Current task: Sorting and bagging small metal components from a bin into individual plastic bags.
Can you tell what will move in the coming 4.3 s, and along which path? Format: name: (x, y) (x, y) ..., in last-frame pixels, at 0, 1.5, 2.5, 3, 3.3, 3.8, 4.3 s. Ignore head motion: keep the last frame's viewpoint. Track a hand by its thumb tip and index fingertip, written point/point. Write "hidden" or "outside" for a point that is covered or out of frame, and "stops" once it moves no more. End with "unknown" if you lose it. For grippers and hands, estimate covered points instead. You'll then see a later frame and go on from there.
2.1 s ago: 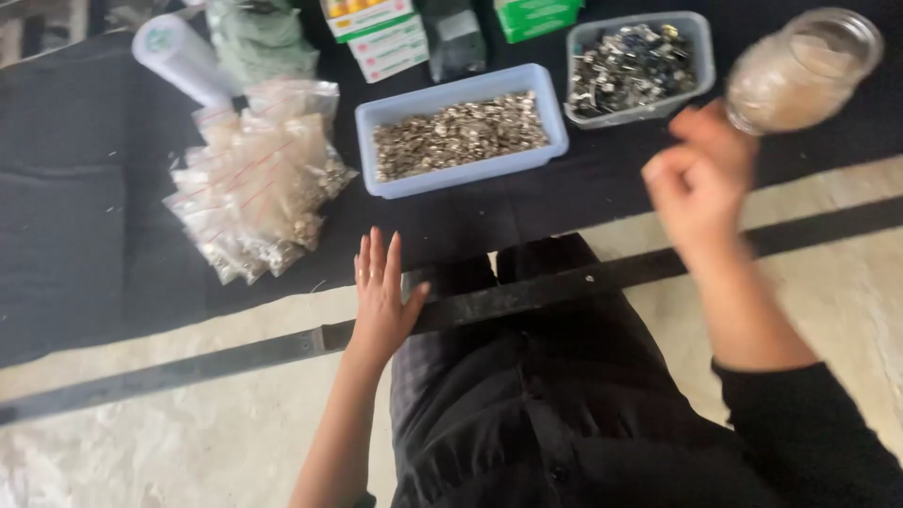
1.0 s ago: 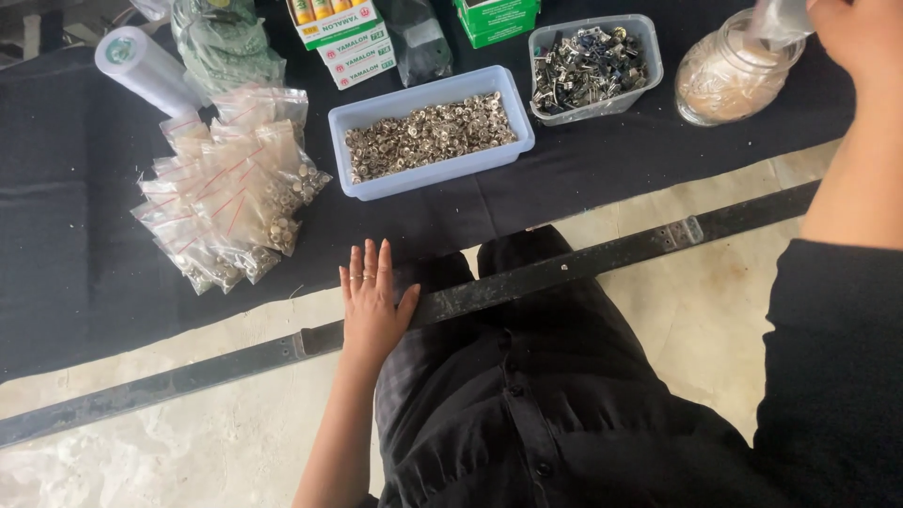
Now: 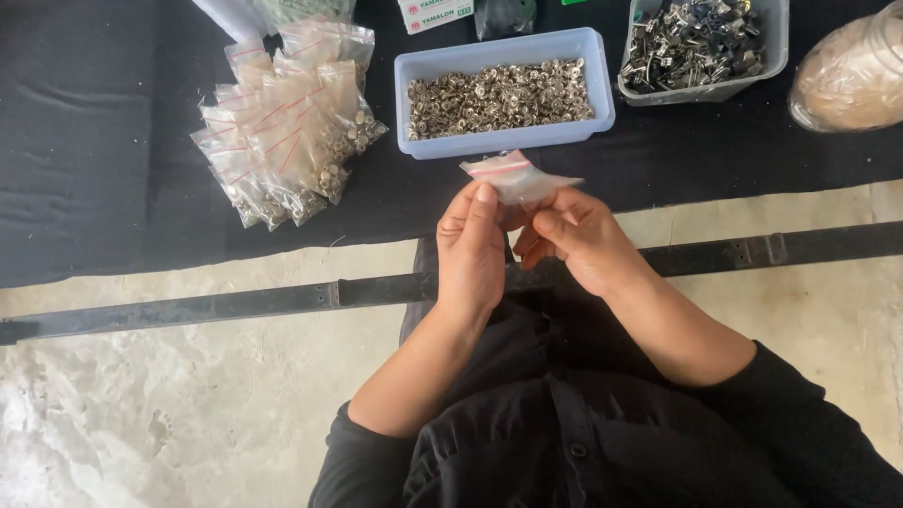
small clear zip bag: (516, 182) (532, 251) (499, 262) (466, 246) (471, 242) (462, 243) (433, 71)
left hand: (487, 186)/(502, 169) (546, 258)/(540, 239) (507, 279)/(524, 246) (467, 242)/(489, 224) (474, 240)/(495, 220) (462, 233)/(488, 221) (440, 70)/(439, 37)
right hand: (532, 219)/(526, 210) (545, 263)/(533, 242) (527, 249)/(511, 251) (439, 89)/(416, 81) (415, 124)/(424, 109) (486, 107)/(481, 113) (514, 120)/(493, 103)

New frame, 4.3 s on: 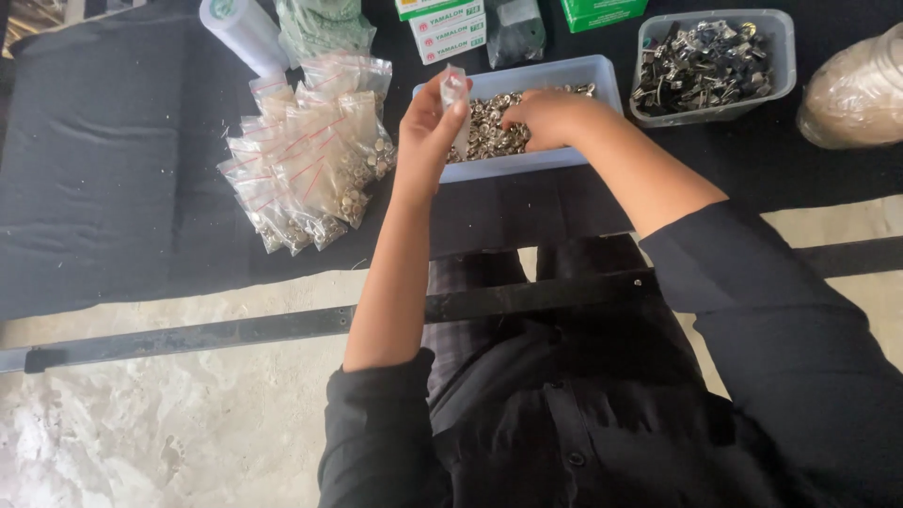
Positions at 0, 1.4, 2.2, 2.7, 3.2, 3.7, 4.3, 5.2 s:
small clear zip bag: (456, 107) (489, 108) (487, 99) stops
handful of silver metal snaps: hidden (563, 118) (556, 85) (543, 62) (534, 69) (522, 66) (520, 72) (516, 74)
left hand: (463, 107)/(460, 76) (510, 117)/(486, 86) (509, 113)/(489, 76) stops
right hand: (529, 148)/(507, 132) (552, 113)/(547, 107) (548, 81)/(539, 66) (538, 60)/(522, 52) (535, 71)/(518, 64) (522, 73)/(507, 61) stops

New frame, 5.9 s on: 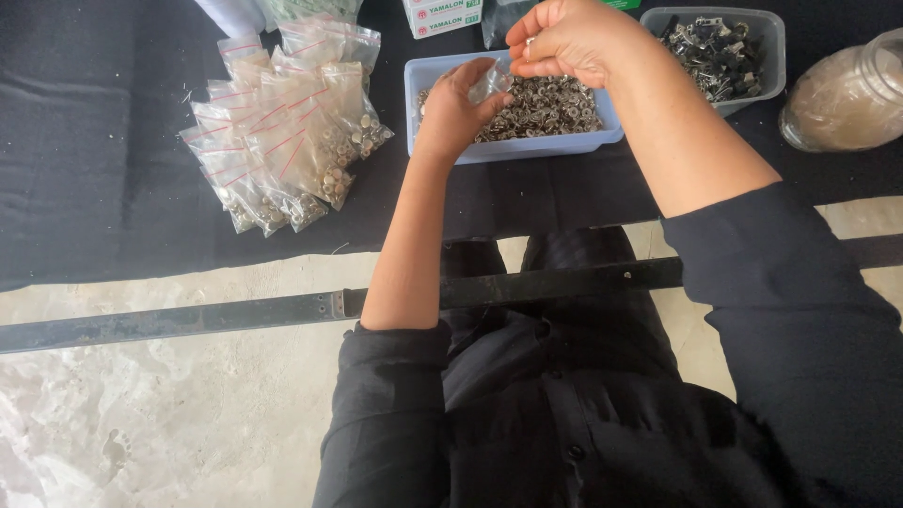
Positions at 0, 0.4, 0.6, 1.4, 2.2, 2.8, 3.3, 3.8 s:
handful of silver metal snaps: (529, 45) (528, 49) (519, 61) (522, 62) (518, 65) (513, 61) (518, 59) hidden

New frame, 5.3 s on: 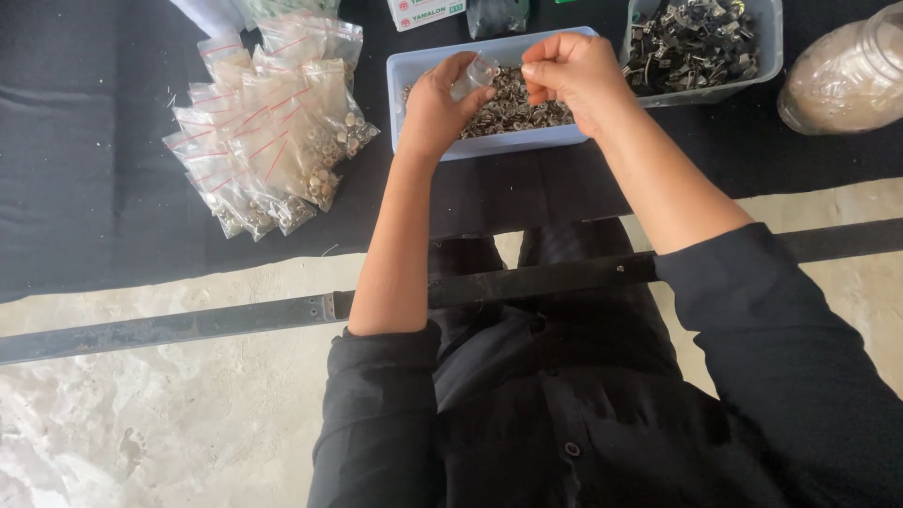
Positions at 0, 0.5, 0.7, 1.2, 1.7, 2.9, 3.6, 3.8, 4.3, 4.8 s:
handful of silver metal snaps: hidden hidden hidden hidden (542, 81) (501, 45) (497, 47) (501, 46) (493, 46) (501, 46)
right hand: (522, 68)/(525, 61) (548, 63)/(533, 59) (538, 73)/(534, 65) (527, 126)/(508, 115) (545, 77)/(532, 67) (502, 49)/(493, 38) (497, 50)/(486, 40) (501, 48)/(487, 41) (493, 42)/(487, 35) (505, 51)/(486, 35)

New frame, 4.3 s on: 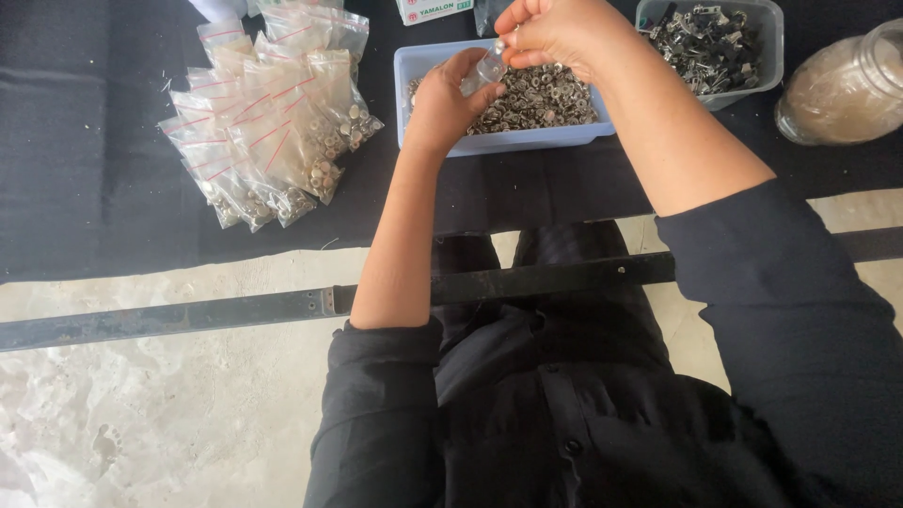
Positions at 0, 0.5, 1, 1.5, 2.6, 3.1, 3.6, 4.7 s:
small clear zip bag: (483, 72) (482, 74) (482, 72) (467, 76) (484, 67) (497, 88) stops
handful of silver metal snaps: (505, 42) (513, 43) (531, 56) hidden hidden hidden hidden hidden
handful of silver metal snaps: hidden hidden hidden hidden (554, 91) (542, 57) (527, 46) hidden
left hand: (503, 87)/(485, 56) (502, 88)/(486, 57) (502, 83)/(484, 54) (439, 51)/(465, 27) (504, 73)/(490, 51) (517, 99)/(502, 69) (515, 96)/(499, 66) (516, 95)/(498, 63)
right hand: (507, 38)/(500, 32) (517, 48)/(498, 32) (527, 54)/(521, 45) (543, 105)/(528, 102) (556, 87)/(546, 79) (544, 56)/(533, 49) (525, 48)/(513, 45) (518, 54)/(498, 56)

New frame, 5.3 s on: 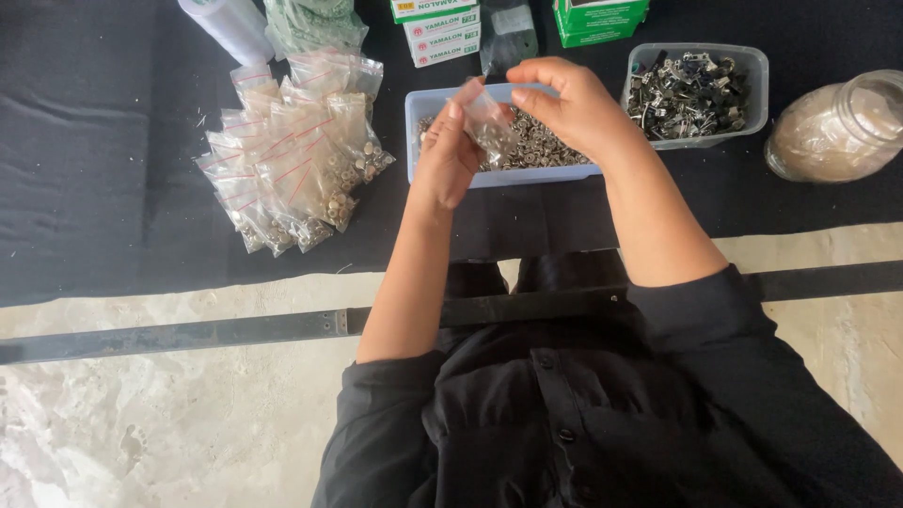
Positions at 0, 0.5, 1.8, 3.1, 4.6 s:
small clear zip bag: (485, 121) (511, 176) (416, 222) (346, 165) (346, 165)
left hand: (455, 108)/(481, 83) (525, 198)/(531, 173) (412, 201)/(421, 197) (485, 273)/(453, 227) (478, 273)/(454, 226)
right hand: (514, 95)/(508, 77) (518, 145)/(532, 144) (580, 222)/(584, 208) outside outside

